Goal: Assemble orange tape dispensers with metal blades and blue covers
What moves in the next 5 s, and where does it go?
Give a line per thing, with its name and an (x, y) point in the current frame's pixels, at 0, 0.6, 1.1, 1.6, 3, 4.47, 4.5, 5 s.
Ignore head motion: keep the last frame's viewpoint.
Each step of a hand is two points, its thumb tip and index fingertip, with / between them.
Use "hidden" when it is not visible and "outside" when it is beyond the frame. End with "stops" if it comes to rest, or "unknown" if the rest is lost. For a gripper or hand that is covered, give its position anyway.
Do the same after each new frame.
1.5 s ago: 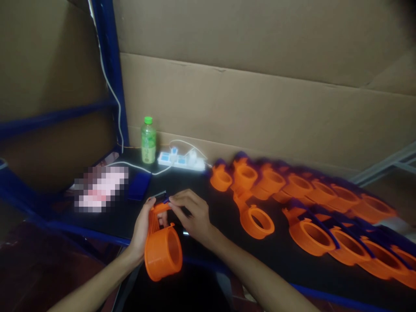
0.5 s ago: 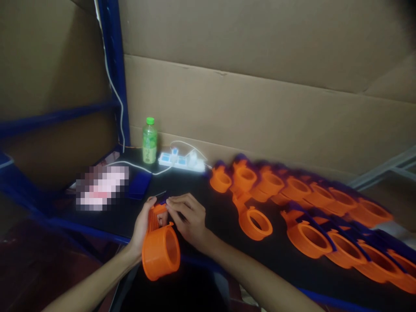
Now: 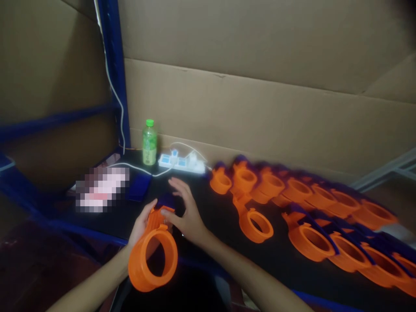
orange tape dispenser with blue end cap: (155, 250) (161, 243) (160, 243) (156, 239) (167, 223) (174, 212) (174, 213) (259, 209)
blue plastic cover: (139, 186) (139, 186) (141, 183) (151, 174) (168, 202) (180, 210) (180, 210) (257, 191)
left hand: (159, 199)/(162, 209) (163, 202)/(165, 202) (161, 202)/(171, 204) (156, 196)/(168, 201) (156, 196)/(159, 194) (169, 216)/(158, 191) (168, 213)/(156, 191) (163, 200)/(163, 187)
right hand: (163, 209)/(167, 183) (157, 215)/(149, 186) (148, 177)/(153, 176) (158, 175)/(158, 166) (180, 203)/(173, 198) (180, 201)/(173, 188) (181, 201)/(175, 185) (252, 225)/(272, 198)

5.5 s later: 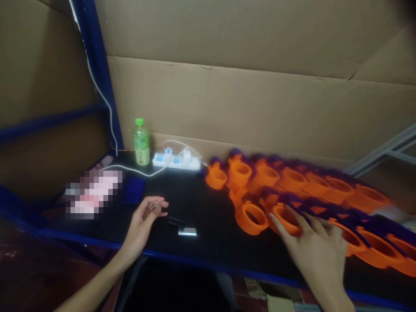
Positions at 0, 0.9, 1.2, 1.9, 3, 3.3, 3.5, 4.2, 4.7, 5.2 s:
orange tape dispenser with blue end cap: (285, 217) (275, 220) stops
blue plastic cover: (287, 200) (279, 206) stops
orange tape dispenser body: (248, 213) (249, 214) (197, 232) (154, 231) (156, 248) (156, 248) (156, 251) (159, 254) (153, 241) (156, 243)
metal blade: (187, 231) (187, 231) (187, 231) (187, 232) (188, 208) (188, 209) (187, 208) (173, 205) (164, 194) (167, 196)
black roller: (176, 222) (176, 222) (176, 222) hidden hidden hidden hidden hidden (178, 219) (185, 206)
left hand: (159, 203)/(163, 199) (161, 204)/(167, 202) (163, 216)/(168, 194) (153, 197)/(156, 194) (166, 212)/(166, 193) (166, 212)/(166, 194) (168, 215)/(169, 196) (172, 218)/(174, 199) (161, 204)/(161, 189) (164, 206)/(164, 191)
right hand: (277, 219)/(286, 206) (251, 228)/(251, 226) (207, 265)/(208, 258) (198, 232)/(192, 233) (195, 207)/(194, 210) (193, 207)/(192, 210) (194, 205)/(191, 207) (178, 203)/(178, 206) (182, 225)/(179, 210) (195, 214)/(192, 206)

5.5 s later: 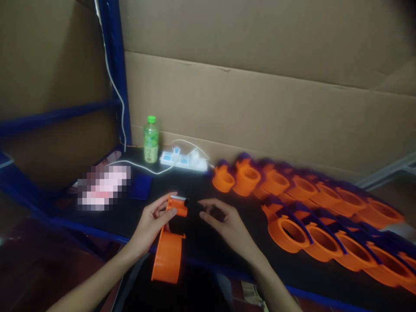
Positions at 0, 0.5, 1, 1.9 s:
black roller: (192, 205) (183, 206) (175, 199) (173, 199)
right hand: (200, 211)/(198, 203) (189, 210)/(193, 207) (200, 185)/(203, 183) (198, 182)/(203, 176)

